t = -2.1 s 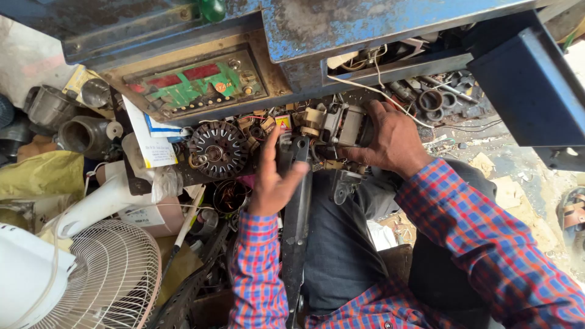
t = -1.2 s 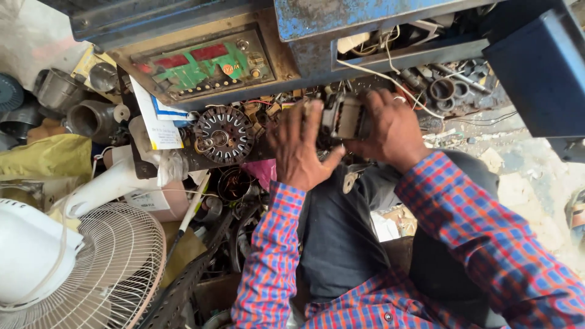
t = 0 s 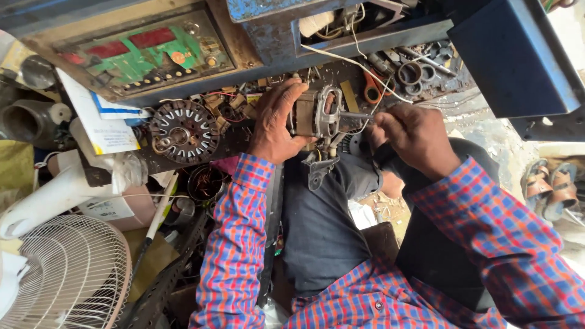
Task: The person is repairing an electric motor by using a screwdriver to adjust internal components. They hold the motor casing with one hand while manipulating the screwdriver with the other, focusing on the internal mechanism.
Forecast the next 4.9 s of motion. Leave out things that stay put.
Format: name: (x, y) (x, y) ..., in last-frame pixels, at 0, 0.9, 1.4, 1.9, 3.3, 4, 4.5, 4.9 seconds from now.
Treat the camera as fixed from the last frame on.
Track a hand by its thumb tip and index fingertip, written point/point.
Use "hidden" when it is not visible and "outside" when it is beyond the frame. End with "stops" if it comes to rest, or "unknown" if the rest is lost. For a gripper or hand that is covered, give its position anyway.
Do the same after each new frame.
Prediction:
electric fan motor: (314, 113) (317, 117) (317, 118) (315, 110) (316, 102) (307, 111) (316, 117) (313, 115)
left hand: (316, 140)/(304, 85) (312, 137)/(309, 88) (313, 138)/(309, 91) (312, 134)/(306, 79) (276, 102)/(265, 83) (271, 111)/(265, 94) (314, 144)/(309, 98) (307, 140)/(311, 90)
right hand: (378, 117)/(382, 118) (349, 121)/(358, 116) (352, 120)/(361, 122) (347, 112)/(347, 107) (366, 105)/(361, 101) (355, 116)/(362, 98) (350, 118)/(355, 114) (363, 112)/(362, 118)

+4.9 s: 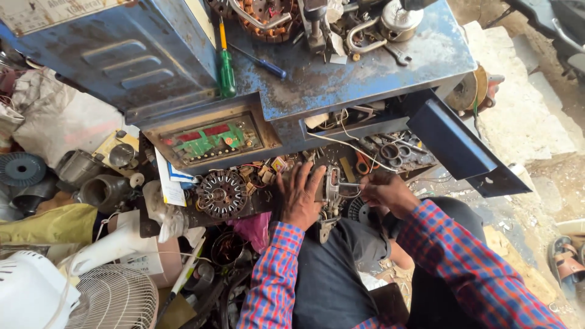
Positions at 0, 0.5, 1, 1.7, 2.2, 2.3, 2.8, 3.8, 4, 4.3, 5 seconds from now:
blue-handled screwdriver: (262, 63) (262, 63) (262, 63) (262, 63) (262, 63) (262, 63) (262, 63) (354, 173) (375, 172) (385, 174) (381, 175)
left hand: (321, 206)/(322, 166) (322, 206)/(323, 168) (323, 207)/(322, 167) (323, 208)/(323, 169) (323, 209)/(319, 167) (320, 208)/(307, 167) (312, 189)/(301, 161) (347, 196)/(341, 169) (344, 194)/(332, 163) (341, 199)/(335, 169) (340, 199)/(335, 171)
right hand: (364, 183)/(364, 188) (372, 177)/(366, 199) (365, 182)/(364, 190) (362, 190)/(361, 190) (335, 210)/(339, 167) (334, 210)/(336, 168) (334, 209)/(334, 167) (362, 180)/(354, 175) (384, 178)/(374, 172) (394, 178)/(385, 174) (389, 176)/(379, 175)

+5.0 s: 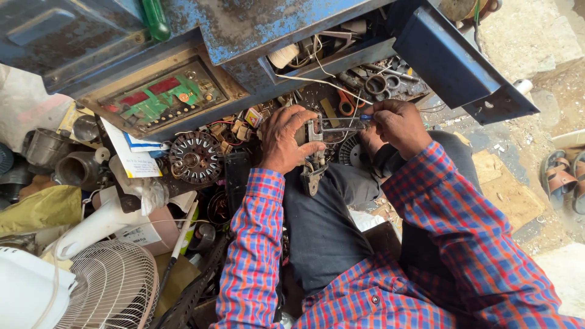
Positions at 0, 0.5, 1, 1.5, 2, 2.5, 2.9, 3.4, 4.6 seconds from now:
blue-handled screwdriver: (358, 118) (359, 117) (353, 114) (348, 117) (349, 116) (357, 115) (354, 149) (353, 145) (347, 148)
left hand: (323, 149)/(313, 117) (322, 148)/(312, 116) (322, 148)/(305, 113) (322, 146)/(305, 111) (322, 147)/(305, 114) (322, 148)/(302, 99) (303, 155)/(312, 107) stops
right hand: (378, 114)/(366, 115) (380, 112)/(368, 113) (358, 111)/(360, 110) (354, 119)/(359, 109) (357, 122)/(360, 116) (364, 120)/(365, 116) (360, 154)/(355, 147) (360, 148)/(356, 142) (358, 153)/(349, 140)

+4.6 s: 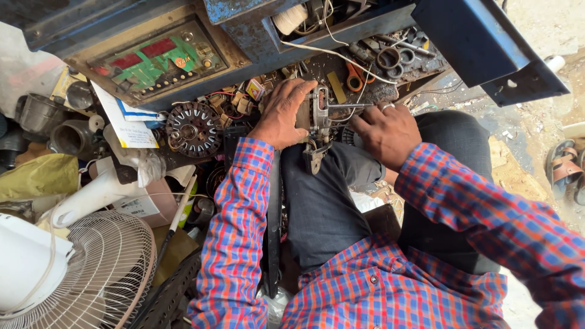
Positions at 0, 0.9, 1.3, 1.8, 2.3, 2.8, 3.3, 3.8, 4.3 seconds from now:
blue-handled screwdriver: (351, 125) (341, 133) (357, 95) (358, 93) (357, 95) (358, 93) stops
left hand: (304, 132)/(314, 83) (305, 136)/(311, 83) (309, 135)/(300, 84) stops
right hand: (363, 132)/(354, 117) (348, 135)/(352, 138) (364, 107)/(359, 90) (375, 102)/(368, 88) (370, 102)/(363, 90) stops

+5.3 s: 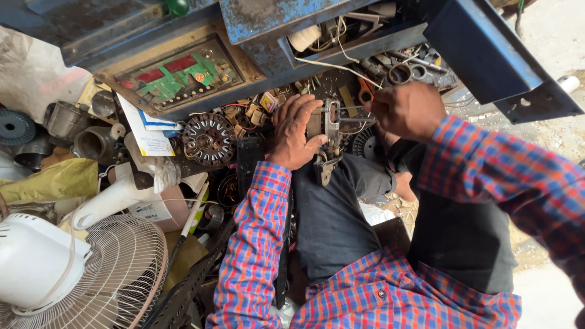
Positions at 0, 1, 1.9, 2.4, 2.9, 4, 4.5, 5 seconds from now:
electric fan motor: (323, 121) (314, 128) (314, 128) (314, 128) (314, 128) (314, 128) (319, 129) (319, 128)
blue-handled screwdriver: (367, 107) (342, 71) (335, 101) (253, 164) hidden (368, 96) (368, 123) (368, 119)
left hand: (324, 140)/(318, 104) (399, 195)/(394, 173) (467, 306)/(476, 260) (173, 32)/outside (42, 39)/outside (348, 198)/(331, 165) (335, 141)/(322, 108) (337, 143)/(325, 110)
right hand: (366, 106)/(375, 105) (340, 77)/(351, 81) (334, 108)/(351, 105) (228, 203)/(224, 147) outside (372, 103)/(386, 91) (375, 125)/(378, 121) (373, 121)/(377, 118)

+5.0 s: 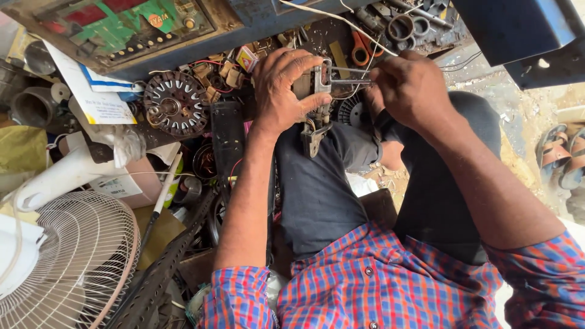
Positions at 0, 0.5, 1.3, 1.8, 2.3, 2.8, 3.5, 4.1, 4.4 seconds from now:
blue-handled screwdriver: (367, 71) (367, 67) (367, 71) (367, 69) (356, 71) (357, 67) (367, 67) (369, 67) (362, 103)
right hand: (373, 74)/(378, 71) (372, 71)/(374, 63) (372, 72)/(375, 66) (373, 71)/(376, 65) (356, 69)/(369, 74) (360, 67)/(370, 67) (365, 74)/(377, 71) (366, 77)/(376, 77) (367, 106)/(376, 99)

